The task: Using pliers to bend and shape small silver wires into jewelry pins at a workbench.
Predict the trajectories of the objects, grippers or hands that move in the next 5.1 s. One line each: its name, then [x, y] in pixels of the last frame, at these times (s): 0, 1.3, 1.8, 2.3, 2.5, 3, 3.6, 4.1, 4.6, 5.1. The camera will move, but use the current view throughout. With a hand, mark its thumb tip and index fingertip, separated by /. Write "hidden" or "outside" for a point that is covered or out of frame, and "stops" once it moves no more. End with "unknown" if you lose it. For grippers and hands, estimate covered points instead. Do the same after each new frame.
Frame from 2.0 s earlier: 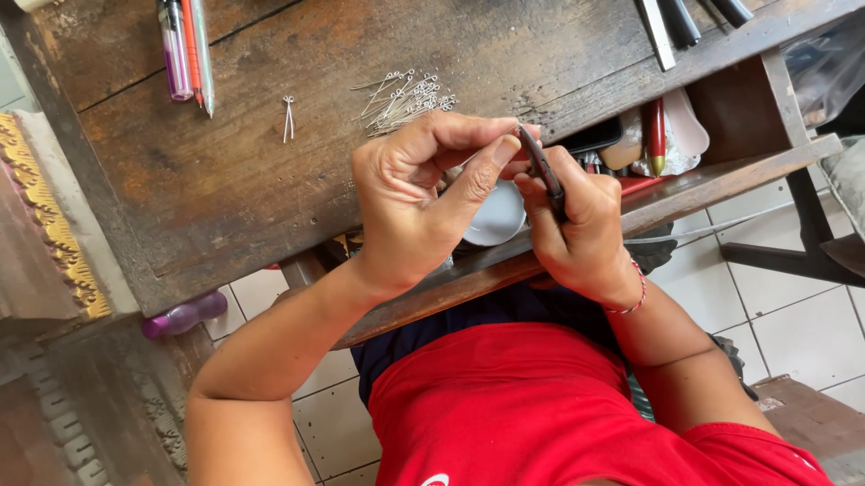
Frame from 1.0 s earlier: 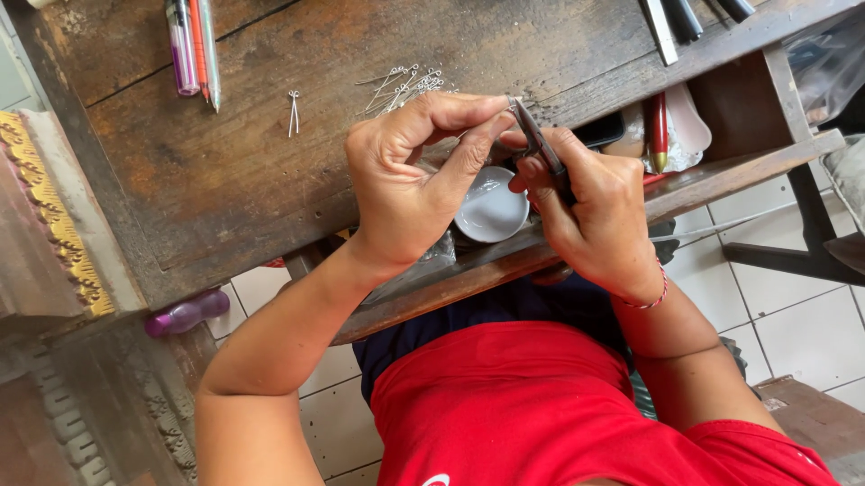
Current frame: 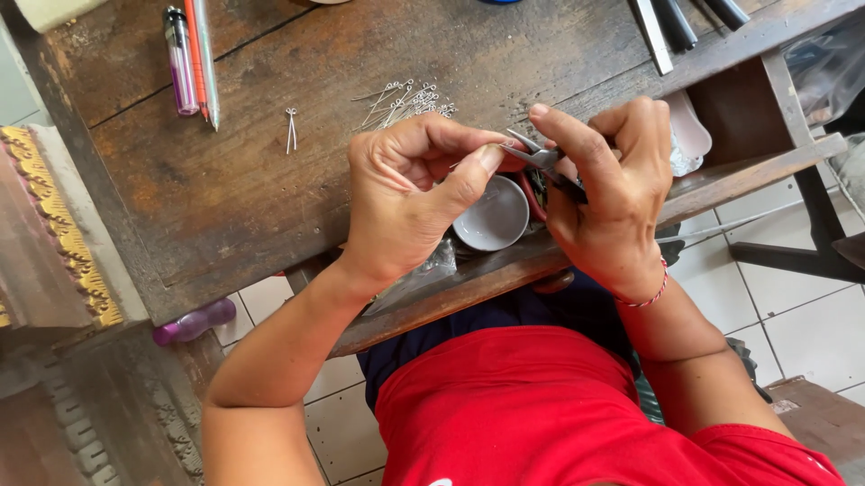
dark-handled pliers: [545, 161] [556, 152] [551, 161] [533, 159] [546, 174] [574, 162] [581, 168] [604, 200] [647, 206] [582, 200]
thin silver wire pin: [495, 146] [497, 129] [477, 157] [472, 125] [469, 111] [463, 80] [494, 124] [554, 175] [571, 192] [360, 69]
left hand: [498, 155]/[504, 148] [494, 145]/[499, 134] [498, 153]/[501, 144] [481, 135]/[480, 144] [450, 102]/[449, 109] [434, 72]/[432, 80] [478, 117]/[465, 129] [532, 169]/[526, 167] [527, 198]/[530, 187] [340, 75]/[341, 71]
right hand: [567, 153]/[542, 109] [541, 164]/[528, 125] [538, 169]/[517, 134] [546, 160]/[514, 128] [559, 171]/[522, 136] [558, 148]/[550, 132] [557, 159]/[553, 136] [573, 174]/[563, 176] [587, 182]/[598, 192] [548, 178]/[545, 188]

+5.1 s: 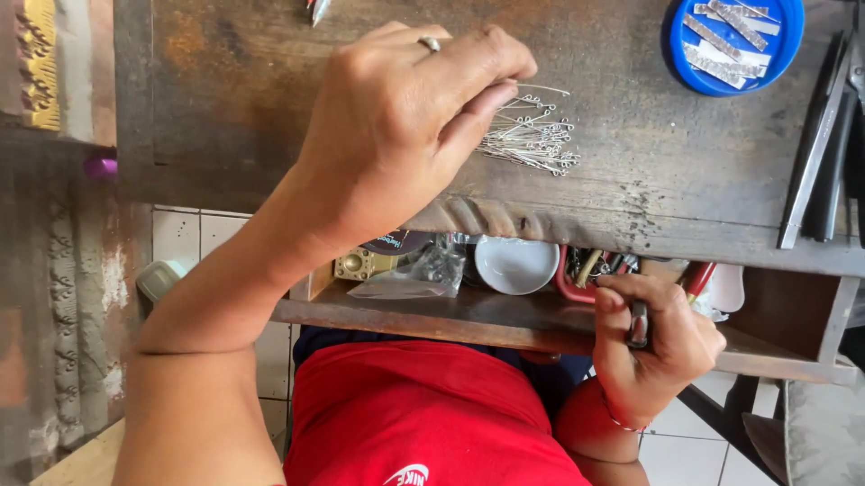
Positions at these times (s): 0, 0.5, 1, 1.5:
dark-handled pliers: [638, 324] [600, 307] [560, 288] [531, 276]
thin silver wire pin: [538, 88] [519, 94] hidden hidden
left hand: [509, 78]/[521, 79] [471, 64]/[517, 38] [466, 51]/[512, 66] [462, 50]/[519, 39]
right hand: [617, 282]/[606, 288] [590, 288]/[583, 275] [568, 292]/[560, 267] [540, 288]/[555, 268]

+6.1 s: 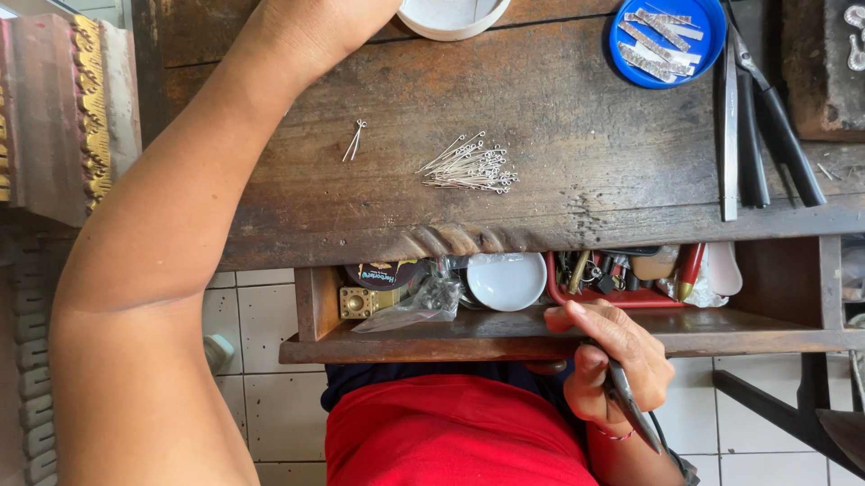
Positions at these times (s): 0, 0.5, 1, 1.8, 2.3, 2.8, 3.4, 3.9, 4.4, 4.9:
dark-handled pliers: [622, 392] [615, 392] [611, 399] [590, 393] [581, 389] [520, 349] [622, 287] [608, 298] [606, 289] [766, 323]
bunch of straight silver wires: hidden hidden [552, 57] [536, 115] [535, 105] stops
thin silver wire pin: hidden hidden hidden [533, 150] [547, 146] [514, 99] [546, 198] [573, 285] [578, 253] [749, 262]
right hand: [592, 353]/[574, 308] [588, 353]/[567, 308] [584, 359]/[565, 314] [567, 346]/[547, 310] [560, 346]/[538, 304] [541, 326]/[518, 301] [602, 287]/[598, 252] [585, 299]/[588, 249] [594, 288]/[589, 260] [715, 300]/[715, 274]

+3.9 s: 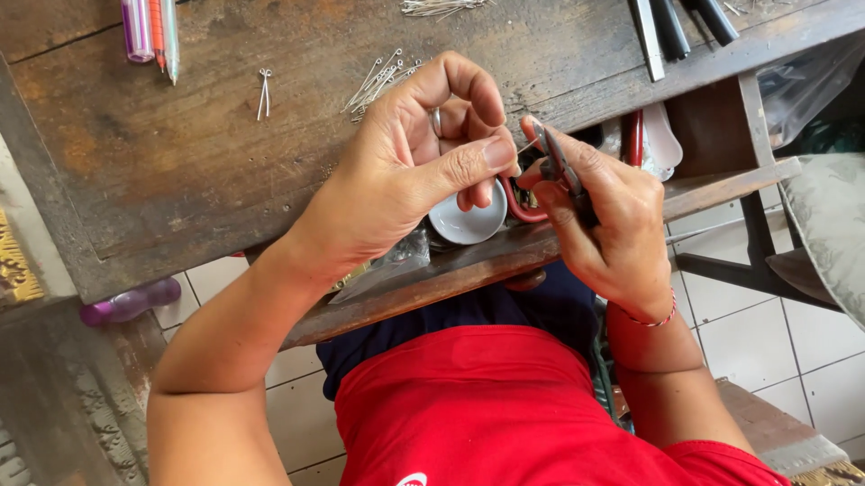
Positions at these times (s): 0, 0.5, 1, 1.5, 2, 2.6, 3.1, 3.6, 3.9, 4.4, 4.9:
dark-handled pliers: [564, 167] [560, 166] [711, 137] [558, 159] [541, 173] [547, 184] [546, 174] [548, 170] [546, 170] [552, 169] [561, 185]
thin silver wire pin: [524, 147] [523, 131] [683, 84] [497, 131] [479, 127] [496, 127] [471, 140] [480, 139] [487, 138] [498, 136] [507, 145]
left hand: [513, 151]/[492, 126] [527, 153]/[519, 129] [496, 116]/[482, 141] [529, 143]/[526, 124] [509, 131]/[515, 132] [515, 147]/[515, 141] [514, 145]/[510, 143] [516, 153]/[509, 152] [514, 152]/[503, 157] [516, 144]/[500, 142] [531, 159]/[521, 152]
right hand: [542, 178]/[531, 123] [549, 170]/[536, 141] [661, 131]/[656, 108] [539, 164]/[532, 140] [517, 205]/[484, 198] [540, 225]/[506, 246] [519, 195]/[495, 200] [538, 169]/[536, 139] [536, 165]/[535, 136] [527, 196]/[496, 196] [537, 202]/[511, 202]

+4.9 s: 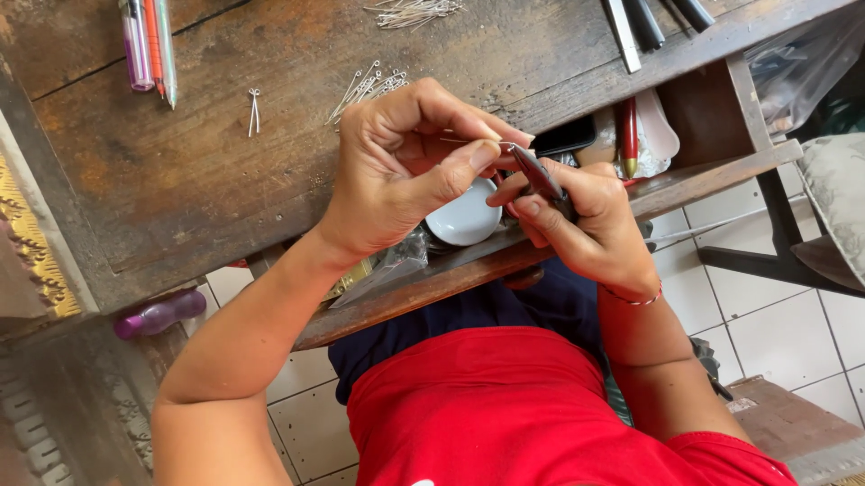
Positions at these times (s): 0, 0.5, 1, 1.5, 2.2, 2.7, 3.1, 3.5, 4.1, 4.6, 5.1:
dark-handled pliers: [541, 178] [538, 175] [540, 181] [530, 177] [532, 159] [545, 154] [540, 163] [544, 168] [549, 163] [540, 168] [538, 169]
thin silver wire pin: [473, 140] [469, 141] [467, 145] [496, 136] [493, 117] [478, 122] [489, 140] [483, 139] [315, 33] [325, 61] hidden
left hand: [496, 153]/[485, 147] [496, 150]/[495, 142] [493, 144]/[500, 143] [489, 146]/[496, 138] [483, 134]/[491, 125] [479, 133]/[482, 125] [491, 149]/[492, 137] [489, 144]/[495, 135] [300, 26]/[302, 30] [305, 45]/[310, 36] [322, 45]/[332, 36]
right hand: [517, 196]/[494, 198] [512, 188]/[497, 192] [517, 188]/[498, 183] [514, 179]/[503, 167] [528, 166]/[507, 131] [551, 162]/[531, 124] [546, 151]/[526, 111] [540, 154]/[524, 119] [535, 131]/[524, 127] [526, 141]/[515, 129] [532, 141]/[514, 128]

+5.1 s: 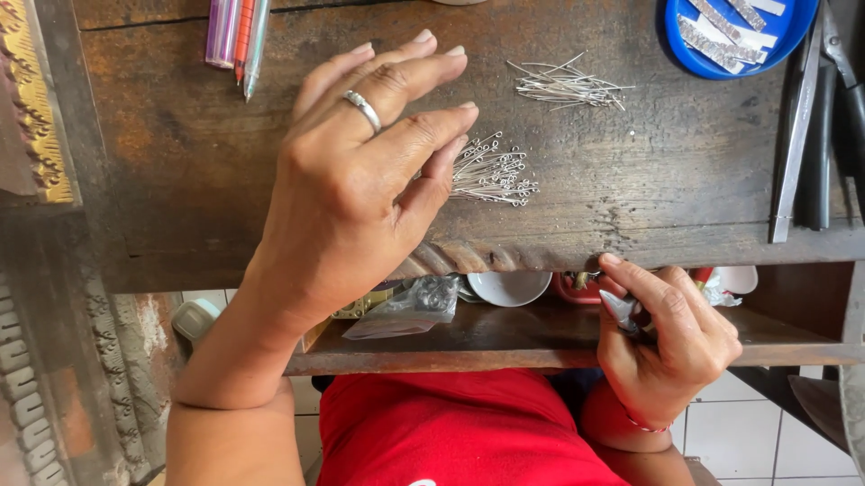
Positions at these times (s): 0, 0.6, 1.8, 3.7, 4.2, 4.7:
dark-handled pliers: [623, 312] [624, 310] [628, 307] [606, 318] [606, 312] [658, 315]
left hand: [453, 130]/[469, 125] [464, 136]/[470, 119] [443, 130]/[322, 27] [555, 65]/[531, 87] unknown
right hand: [626, 274]/[614, 259] [628, 288]/[614, 259] [617, 273]/[610, 260] [608, 309]/[595, 288] [619, 325]/[596, 282] [630, 304]/[619, 276]

